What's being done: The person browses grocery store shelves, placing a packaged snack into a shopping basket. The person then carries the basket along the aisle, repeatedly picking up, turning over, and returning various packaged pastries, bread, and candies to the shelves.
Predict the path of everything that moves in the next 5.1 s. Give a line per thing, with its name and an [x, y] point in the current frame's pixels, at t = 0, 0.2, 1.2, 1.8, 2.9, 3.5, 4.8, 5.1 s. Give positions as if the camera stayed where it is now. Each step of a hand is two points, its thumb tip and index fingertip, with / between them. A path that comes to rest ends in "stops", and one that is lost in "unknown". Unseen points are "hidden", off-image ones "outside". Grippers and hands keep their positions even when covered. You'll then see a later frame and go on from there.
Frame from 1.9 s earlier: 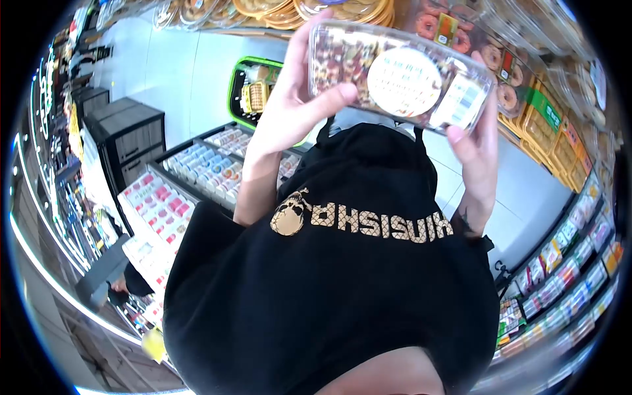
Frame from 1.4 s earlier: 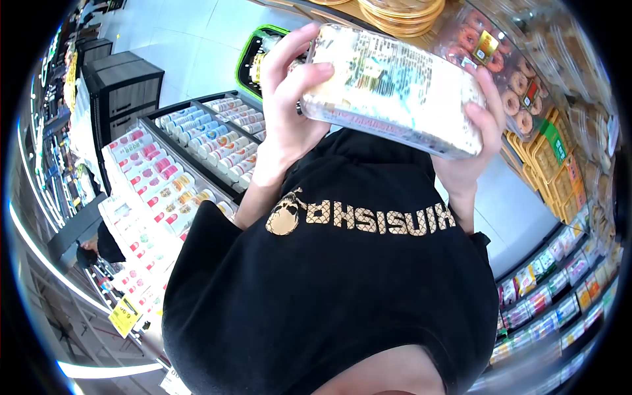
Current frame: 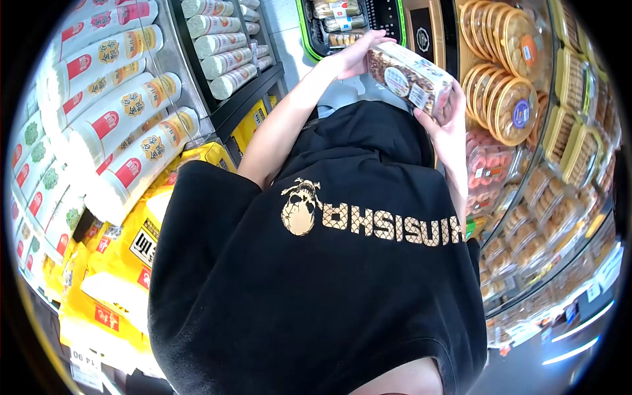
clear box of cranberry cake: [411, 79] [403, 51] [353, 32] [343, 27] stops
left hand: [382, 33]/[398, 45] [372, 26]/[387, 35] [345, 26]/[333, 30] [342, 31]/[339, 33] [343, 64]/[340, 65] [476, 126]/[471, 122] [585, 138]/[581, 136] [584, 138]/[580, 137]
right hand: [419, 112]/[449, 80] [417, 69]/[441, 39] [363, 22]/[365, 31] [360, 34]/[364, 40] [422, 156]/[416, 155] [478, 166]/[472, 163] [575, 191]/[567, 173] [576, 192]/[567, 174]

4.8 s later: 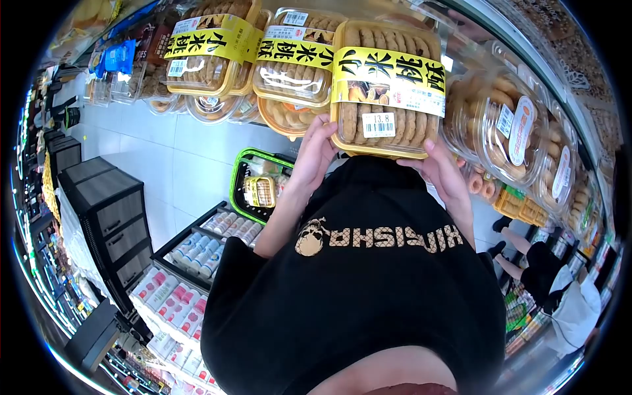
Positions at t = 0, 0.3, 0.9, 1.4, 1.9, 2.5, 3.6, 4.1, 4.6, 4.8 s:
yellow rectangular cookie box: [387, 87] [388, 87] [371, 124] [344, 200] [375, 118] [391, 75] [385, 90] stops
round pastry tub with purple label: [374, 135] [374, 135] [374, 135] [374, 135] [374, 135] [374, 135] [374, 135] [370, 134] [370, 169] [376, 192]
left hand: [332, 122]/[337, 120] [332, 121]/[339, 120] [342, 194]/[345, 161] [337, 157]/[327, 119] [336, 182]/[328, 131] [352, 103]/[336, 68] [334, 147]/[330, 145] [334, 145]/[338, 145] [338, 161]/[344, 157] [345, 188]/[350, 182]
right hand: [428, 137]/[416, 122] [428, 139]/[417, 122] [411, 211]/[432, 150] [400, 187]/[431, 161] [397, 196]/[411, 146] [429, 140]/[424, 120] [396, 163]/[395, 162] [395, 158]/[392, 158] [396, 201]/[398, 180] [401, 224]/[404, 202]

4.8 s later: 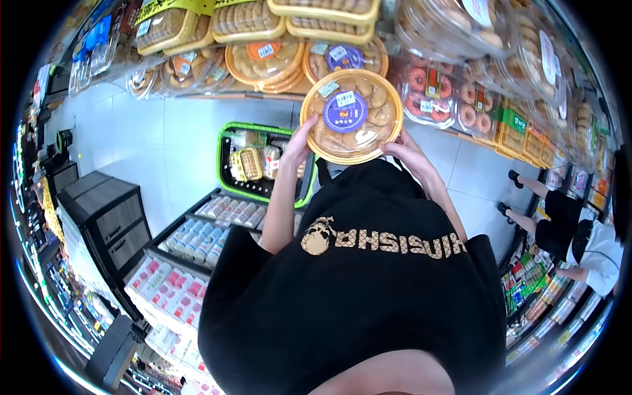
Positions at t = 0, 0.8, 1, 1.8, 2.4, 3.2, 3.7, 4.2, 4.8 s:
round pastry tub with purple label: [351, 116] [409, 165] [400, 152] [331, 122] [352, 78] [345, 65] stops
left hand: [315, 115]/[322, 114] [370, 183]/[363, 161] [352, 176]/[344, 146] [297, 134]/[294, 117] [295, 71]/[304, 68] [302, 80]/[308, 68] [308, 124]/[313, 123] [286, 152]/[290, 155] [371, 129]/[377, 126]
right hand: [384, 142]/[385, 123] [435, 216]/[440, 180] [433, 206]/[442, 178] [362, 140]/[366, 123] [376, 90]/[383, 86] [366, 73]/[385, 61] [377, 131]/[383, 128] [392, 161]/[393, 161] [438, 143]/[429, 137]

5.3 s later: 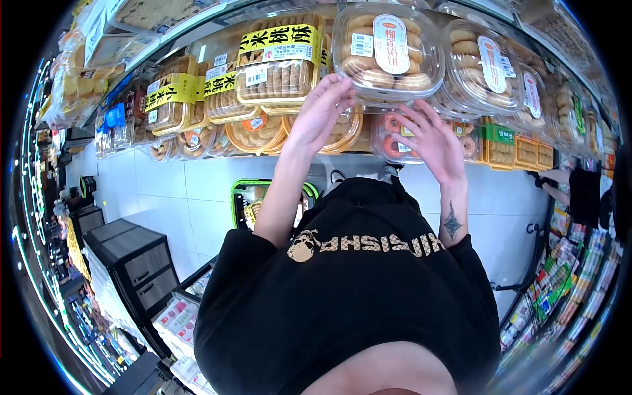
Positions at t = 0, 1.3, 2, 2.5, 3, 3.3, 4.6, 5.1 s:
clear pastry box with white oval label: [387, 49] [374, 162] [383, 113] [386, 63] [392, 48] [392, 49] [391, 53] [392, 54]
left hand: [341, 82]/[347, 80] [328, 181]/[301, 156] [337, 136]/[311, 104] [360, 111]/[342, 68] [353, 78]/[347, 54] [357, 92]/[354, 66] [359, 94]/[355, 74] [336, 124]/[335, 102]
right hand: [441, 117]/[416, 101] [395, 151]/[426, 100] [401, 147]/[420, 111] [427, 96]/[429, 84] [416, 98]/[431, 79] [414, 105]/[433, 81] [421, 112]/[421, 92] [425, 112]/[421, 97]

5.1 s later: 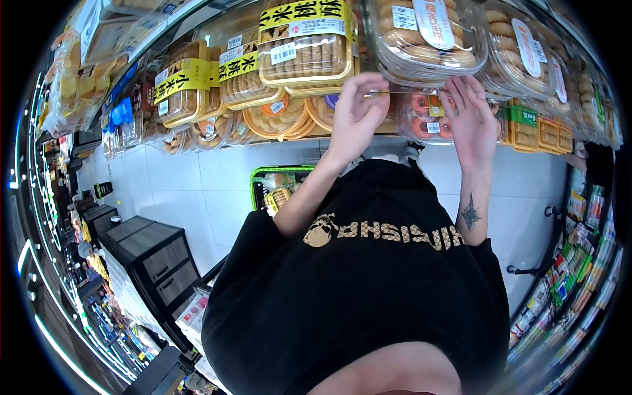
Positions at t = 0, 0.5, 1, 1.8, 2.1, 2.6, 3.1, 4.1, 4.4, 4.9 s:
yellow rectangular cookie box: [304, 38] [304, 38] [308, 71] [327, 122] [334, 119] [314, 187] [304, 170] [302, 36] [300, 38] [290, 59]
left hand: [381, 104]/[379, 80] [256, 104]/[267, 88] [262, 116]/[278, 111] [281, 146]/[288, 131] [296, 170]/[277, 126] [261, 131]/[276, 114] [277, 157]/[270, 144] [265, 53]/[263, 53] [264, 52]/[262, 51] [273, 150]/[280, 147]
right hand: [474, 93]/[466, 77] [362, 98]/[345, 90] [354, 90]/[340, 89] [348, 177]/[358, 136] [348, 175]/[360, 144] [353, 159]/[376, 122] [339, 170]/[359, 109] [340, 57]/[349, 53] [339, 55]/[347, 50] [372, 156]/[374, 141]

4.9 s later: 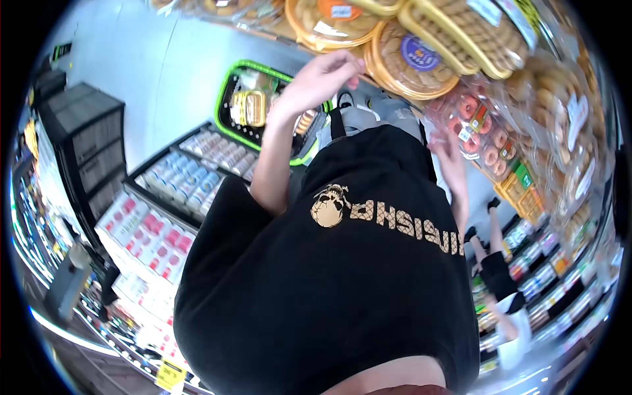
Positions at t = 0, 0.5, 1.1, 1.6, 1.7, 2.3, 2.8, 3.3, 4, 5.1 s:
clear box of cranberry cake: [292, 120] [292, 120] [292, 120] [292, 120] [292, 120] [292, 120] [292, 120] [272, 110] [252, 111] [195, 78]
black and green shopping basket: [267, 112] [267, 112] [282, 119] [272, 119] [267, 115] [251, 122] [249, 126] [223, 124] [184, 137] [130, 80]
left hand: [360, 70]/[359, 69] [315, 178]/[319, 179] [277, 148]/[268, 157] [271, 154]/[267, 158] [268, 158]/[266, 159] [263, 212]/[268, 203] [284, 213]/[286, 219] [252, 204]/[253, 207] [202, 197]/[205, 200] [118, 144]/[118, 146]
right hand: [433, 141]/[438, 125] [379, 128]/[382, 119] [296, 92]/[288, 80] [288, 92]/[290, 89] [287, 93]/[290, 90] [324, 111]/[318, 112] [333, 126]/[340, 121] [298, 113]/[302, 112] [235, 114]/[239, 110] [151, 86]/[153, 84]

